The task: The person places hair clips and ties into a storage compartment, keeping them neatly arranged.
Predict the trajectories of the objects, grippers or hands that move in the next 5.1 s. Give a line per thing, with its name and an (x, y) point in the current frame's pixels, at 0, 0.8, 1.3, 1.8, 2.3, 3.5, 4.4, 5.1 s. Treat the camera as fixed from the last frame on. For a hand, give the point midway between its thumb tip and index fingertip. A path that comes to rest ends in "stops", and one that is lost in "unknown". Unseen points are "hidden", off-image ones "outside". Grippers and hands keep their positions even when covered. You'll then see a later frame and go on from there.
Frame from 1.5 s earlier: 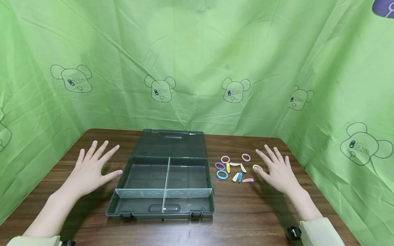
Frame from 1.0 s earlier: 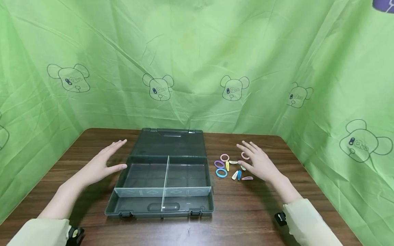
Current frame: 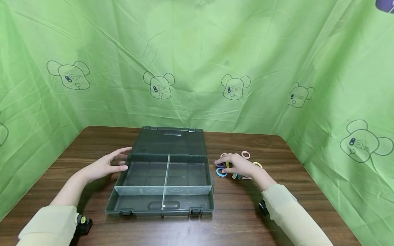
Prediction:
blue hair tie: (222, 172) (223, 173) (223, 172) (216, 165) (195, 154) (144, 168) (130, 184) (129, 187)
right hand: (218, 169) (218, 172) (219, 169) (213, 163) (191, 152) (143, 165) (130, 181) (132, 178)

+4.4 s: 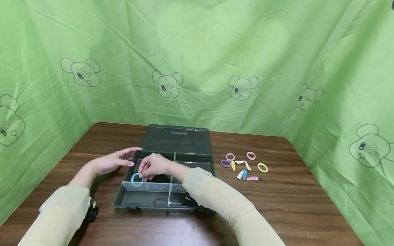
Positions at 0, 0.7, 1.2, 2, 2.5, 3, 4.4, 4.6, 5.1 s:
purple hair tie: (226, 163) (226, 163) (226, 163) (226, 163) (226, 163) (226, 163) (225, 162) (223, 160) (215, 155)
right hand: (137, 177) (139, 175) (146, 169) (192, 156) (218, 152) (223, 157) (221, 160) (219, 158) (211, 153)

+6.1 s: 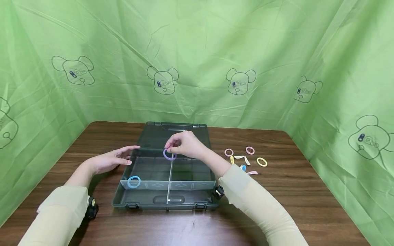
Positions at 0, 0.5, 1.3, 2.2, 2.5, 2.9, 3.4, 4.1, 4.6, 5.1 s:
purple hair tie: (170, 154) (156, 163) (150, 174) (147, 182) stops
right hand: (165, 151) (151, 160) (144, 173) (141, 179) (141, 178) (142, 177) (149, 174) (167, 165) (189, 152) (214, 141)

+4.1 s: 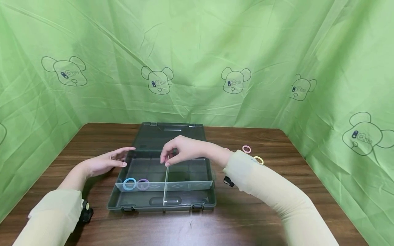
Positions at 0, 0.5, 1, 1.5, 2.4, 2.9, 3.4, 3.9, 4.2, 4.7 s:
right hand: (162, 166) (185, 152) (209, 141) (234, 138) (256, 151) (259, 157) (258, 159) (257, 159) stops

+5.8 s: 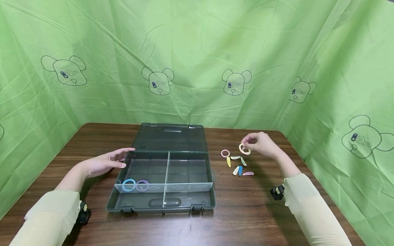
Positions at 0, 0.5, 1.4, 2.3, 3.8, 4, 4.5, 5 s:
yellow hair tie: (244, 149) (237, 144) (207, 143) (170, 144) (156, 176) (156, 179) (156, 182) (157, 184)
right hand: (243, 146) (234, 142) (203, 140) (165, 141) (148, 176) (147, 179) (149, 183) (149, 183)

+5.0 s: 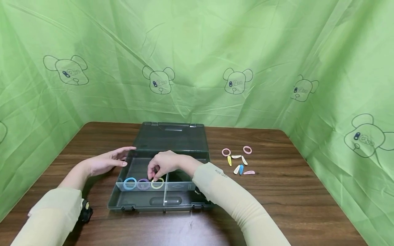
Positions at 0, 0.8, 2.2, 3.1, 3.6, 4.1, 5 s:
right hand: (150, 181) (151, 178) (193, 156) (220, 144) (226, 145) (228, 146) (225, 151)

